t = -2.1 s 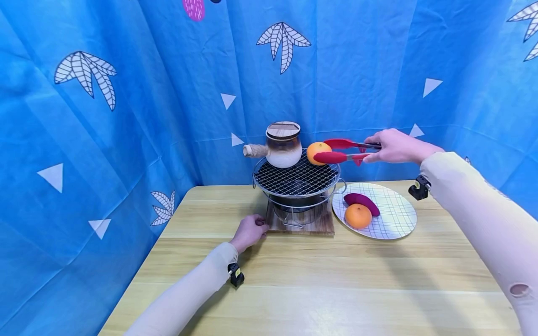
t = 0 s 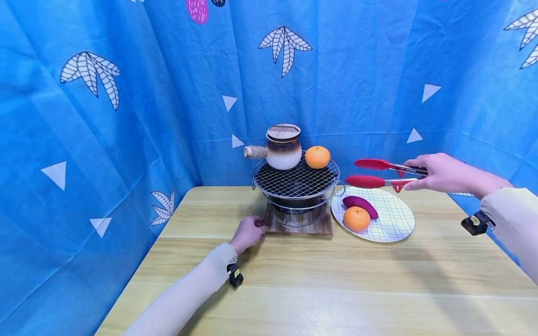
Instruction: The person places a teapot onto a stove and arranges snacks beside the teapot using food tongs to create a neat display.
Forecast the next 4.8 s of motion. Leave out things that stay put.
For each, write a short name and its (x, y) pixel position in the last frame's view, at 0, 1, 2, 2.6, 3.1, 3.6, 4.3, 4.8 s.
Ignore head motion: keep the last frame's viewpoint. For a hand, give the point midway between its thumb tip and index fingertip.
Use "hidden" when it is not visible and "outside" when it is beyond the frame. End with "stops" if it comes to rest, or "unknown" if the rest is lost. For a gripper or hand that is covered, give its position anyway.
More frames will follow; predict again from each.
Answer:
red-tipped food tongs: (390, 175) (392, 205) (390, 213) (389, 213) (392, 208) (401, 195) (404, 176) (402, 166)
orange mandarin: (356, 219) (356, 219) (356, 219) (356, 219) (359, 212) (364, 200) (364, 181) (359, 171)
right hand: (401, 178) (403, 208) (400, 216) (399, 216) (404, 211) (415, 198) (419, 179) (417, 168)

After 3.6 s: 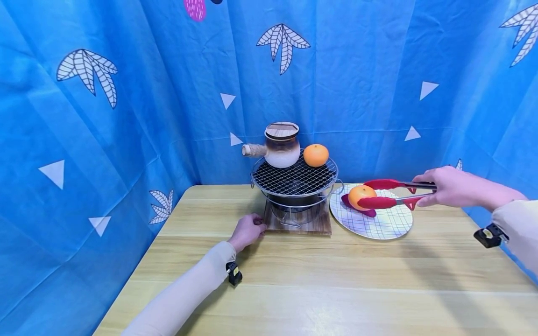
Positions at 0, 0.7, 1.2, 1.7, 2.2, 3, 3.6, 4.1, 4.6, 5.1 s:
red-tipped food tongs: (399, 192) (402, 174) (400, 163) (385, 159) (361, 158) (326, 160) (316, 163) (317, 161) (345, 164) (377, 168)
orange mandarin: (362, 198) (362, 178) (358, 169) (343, 165) (320, 165) (290, 169) (282, 173) stops
right hand: (413, 196) (417, 176) (415, 165) (399, 161) (370, 159) (334, 160) (325, 161) (327, 161) (356, 165) (390, 170)

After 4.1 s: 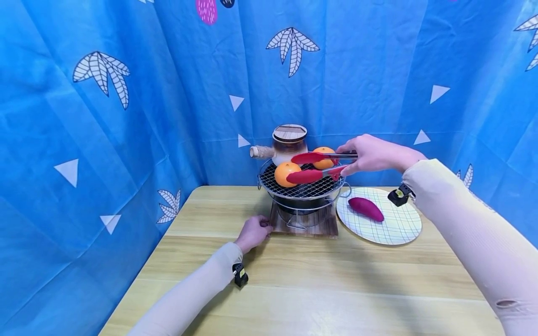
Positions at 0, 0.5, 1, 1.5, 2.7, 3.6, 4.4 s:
red-tipped food tongs: (325, 164) (353, 168) (386, 172) (405, 183) (403, 203) (400, 206) (396, 207)
right hand: (335, 164) (365, 169) (400, 174) (420, 186) (415, 206) (411, 211) (405, 211)

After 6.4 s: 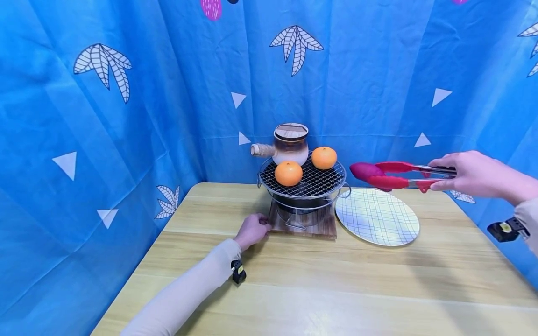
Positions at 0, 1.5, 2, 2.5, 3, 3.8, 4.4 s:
red-tipped food tongs: (412, 175) (362, 165) (355, 165) (354, 165) (360, 163) (395, 166) (414, 177)
purple sweet potato: (370, 174) (324, 167) (316, 167) (318, 170) stops
right hand: (428, 179) (374, 167) (365, 167) (363, 168) (372, 166) (409, 171) (429, 183)

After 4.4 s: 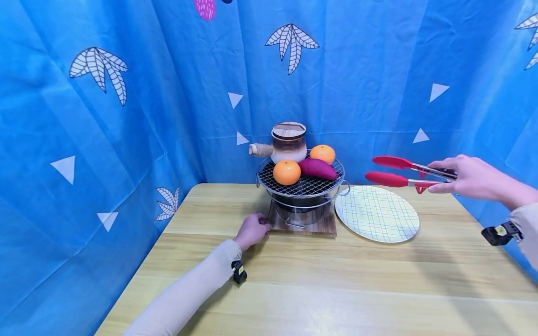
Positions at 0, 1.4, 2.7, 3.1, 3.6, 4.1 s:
red-tipped food tongs: (412, 174) (423, 200) (422, 214) (421, 216) stops
right hand: (427, 179) (432, 210) (430, 222) (431, 225) stops

